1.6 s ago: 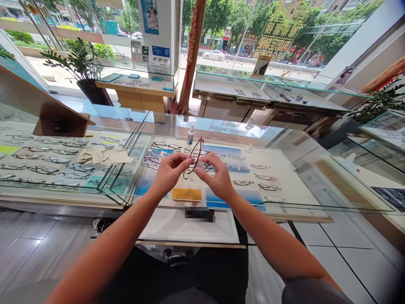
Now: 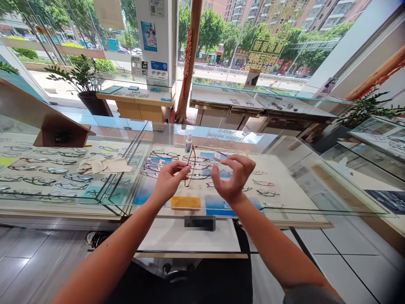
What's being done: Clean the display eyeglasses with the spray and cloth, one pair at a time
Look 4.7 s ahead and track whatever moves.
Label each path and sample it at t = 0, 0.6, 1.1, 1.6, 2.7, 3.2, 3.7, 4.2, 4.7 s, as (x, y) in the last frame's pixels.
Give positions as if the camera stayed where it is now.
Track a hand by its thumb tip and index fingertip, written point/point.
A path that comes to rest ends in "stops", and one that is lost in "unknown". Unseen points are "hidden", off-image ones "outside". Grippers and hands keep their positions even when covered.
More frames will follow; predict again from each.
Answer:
thin red-rimmed eyeglasses: (190, 165) (192, 166) (192, 166) (192, 164) (208, 160) (229, 150) (232, 146) (216, 157) (199, 167)
small spray bottle: (189, 144) (189, 144) (189, 144) (189, 144) (189, 144) (188, 138) (187, 136) (169, 160) (173, 172)
left hand: (193, 167)/(189, 170) (193, 168)/(190, 169) (189, 164)/(186, 166) (184, 161)/(180, 163) (191, 167)/(192, 164) (192, 143)/(183, 130) (193, 139)/(187, 133) (167, 150)/(174, 157) (177, 157)/(180, 174)
right hand: (213, 167)/(217, 161) (194, 176)/(192, 171) (193, 174)/(195, 171) (193, 173)/(198, 171) (190, 175)/(189, 165) (211, 153)/(211, 145) (211, 153)/(211, 145) (202, 165)/(200, 155) (195, 179)/(187, 172)

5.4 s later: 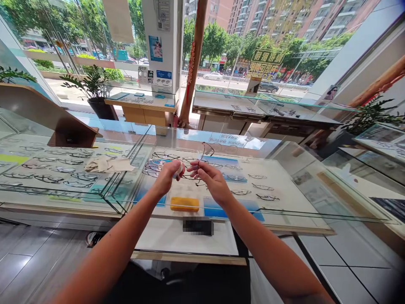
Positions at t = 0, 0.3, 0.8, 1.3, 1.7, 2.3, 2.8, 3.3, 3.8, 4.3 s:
thin red-rimmed eyeglasses: (202, 163) (202, 162) (210, 161) (204, 163) (204, 163) (205, 162) (206, 162) (205, 161) (201, 162) (200, 164)
small spray bottle: (178, 170) (183, 173) (102, 144) (41, 167) (49, 166) stops
beige cleaning cloth: (109, 164) (109, 164) (109, 164) (109, 164) (109, 164) (116, 161) (127, 160) (186, 169) (191, 168) (194, 168)
left hand: (182, 160)/(181, 176) (187, 166)/(183, 178) (117, 148)/(112, 145) (59, 169)/(50, 168) (74, 167)/(58, 156) (113, 160)/(113, 162) (133, 146)/(130, 146) (192, 150)/(180, 156) (197, 152)/(189, 158) (200, 153)/(194, 160)
right hand: (197, 170)/(189, 164) (199, 167)/(191, 162) (209, 165)/(202, 160) (200, 169)/(194, 163) (201, 168)/(194, 163) (201, 168)/(194, 163) (203, 166)/(195, 162) (203, 167)/(193, 162) (198, 168)/(190, 166) (197, 169)/(189, 169)

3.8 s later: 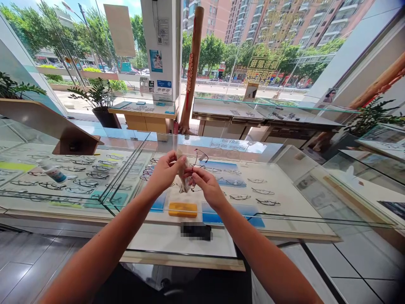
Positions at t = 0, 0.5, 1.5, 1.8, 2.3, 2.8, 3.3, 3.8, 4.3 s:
thin red-rimmed eyeglasses: (195, 167) (193, 169) (191, 175) (189, 176) (189, 172) (190, 171) (189, 174) (190, 174) (186, 176)
beige cleaning cloth: (184, 173) (187, 173) (189, 170) (184, 171) (188, 167) (190, 167) (185, 167) (185, 170) (180, 171)
left hand: (190, 157)/(183, 163) (193, 158)/(189, 165) (196, 167)/(191, 171) (194, 165)/(188, 169) (189, 161)/(188, 163) (188, 164)/(189, 173) (187, 164)/(183, 167) (193, 172)/(190, 174) (188, 168)/(183, 174)
right hand: (192, 173)/(184, 171) (190, 174)/(183, 174) (192, 177)/(183, 182) (189, 178)/(181, 182) (192, 174)/(183, 177) (193, 173)/(184, 176) (190, 175)/(182, 180) (189, 177)/(184, 183) (187, 181)/(182, 188)

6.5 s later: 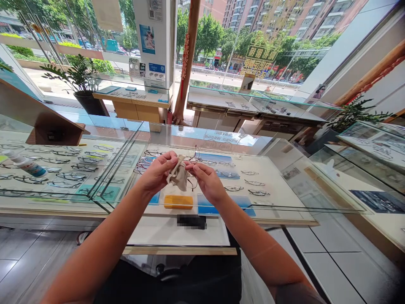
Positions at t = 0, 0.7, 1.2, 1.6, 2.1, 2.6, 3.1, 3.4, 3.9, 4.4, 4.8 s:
thin red-rimmed eyeglasses: (192, 165) (199, 165) (204, 162) (205, 162) (202, 162) (204, 162) (197, 159) stops
beige cleaning cloth: (178, 173) (184, 176) (197, 181) (196, 181) (197, 180) (197, 184) (191, 175) (189, 173) (190, 174) (191, 175) (192, 177)
left hand: (180, 157)/(173, 164) (178, 161)/(170, 166) (199, 177)/(192, 171) (199, 178)/(193, 175) (204, 182)/(199, 180) (200, 186)/(198, 183) (201, 177)/(194, 175) (198, 175)/(195, 171) (193, 170)/(195, 169) (196, 176)/(193, 176) (199, 175)/(197, 175)
right hand: (193, 165)/(185, 168) (196, 164)/(188, 166) (203, 161)/(194, 163) (203, 160)/(195, 162) (202, 161)/(193, 163) (204, 160)/(195, 162) (191, 171)/(188, 156) (188, 173)/(189, 153) (197, 165)/(189, 154) (199, 163)/(187, 161) (200, 165)/(186, 157)

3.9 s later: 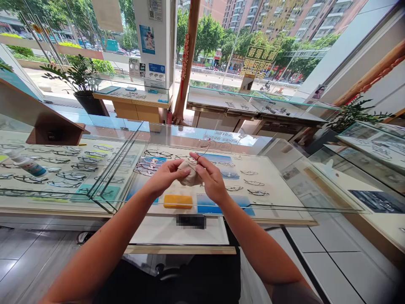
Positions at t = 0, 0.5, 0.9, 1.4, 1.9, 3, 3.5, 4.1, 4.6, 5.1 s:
thin red-rimmed eyeglasses: (197, 159) (197, 159) (197, 158) (195, 158) (195, 158) (196, 159) (197, 161) (192, 163) (196, 148) (220, 116)
beige cleaning cloth: (189, 173) (190, 174) (191, 177) (189, 181) (189, 178) (188, 176) (191, 180) (187, 180) (184, 168) (160, 166)
left hand: (193, 170)/(194, 169) (195, 176)/(193, 175) (198, 175)/(197, 175) (197, 176)/(195, 174) (190, 164)/(194, 168) (193, 173)/(196, 173) (194, 166)/(193, 173) (197, 170)/(192, 171) (184, 160)/(188, 158) (180, 137)/(173, 150)
right hand: (196, 164)/(188, 154) (198, 163)/(186, 161) (199, 165)/(186, 157) (197, 168)/(185, 157) (189, 176)/(180, 158) (200, 161)/(186, 160) (197, 167)/(184, 160) (193, 170)/(182, 158) (198, 141)/(184, 142) (224, 117)/(209, 125)

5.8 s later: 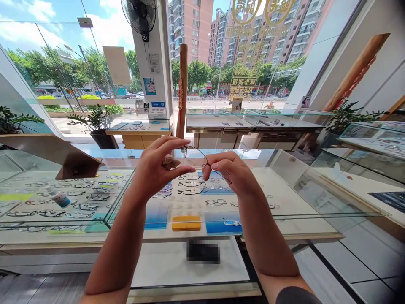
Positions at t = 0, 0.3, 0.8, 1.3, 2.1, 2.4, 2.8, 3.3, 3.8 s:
thin red-rimmed eyeglasses: (199, 160) (199, 164) (194, 161) (192, 147) (199, 140) (199, 141) (197, 141) (195, 142) (191, 141)
beige cleaning cloth: (169, 161) (168, 166) (165, 164) (150, 166) (153, 169) (154, 168) (156, 169) (155, 168) (153, 162)
left hand: (196, 169)/(191, 142) (195, 173)/(192, 150) (192, 172)/(188, 149) (178, 152)/(167, 134) (178, 146)/(168, 139) (180, 147)/(171, 138) (181, 149)/(172, 142) (181, 149)/(170, 144) (178, 148)/(167, 141)
right hand: (211, 166)/(206, 179) (209, 170)/(205, 182) (206, 161)/(200, 175) (205, 165)/(218, 139) (216, 149)/(224, 132) (214, 149)/(223, 133) (215, 150)/(218, 133) (216, 147)/(219, 134) (211, 148)/(216, 134)

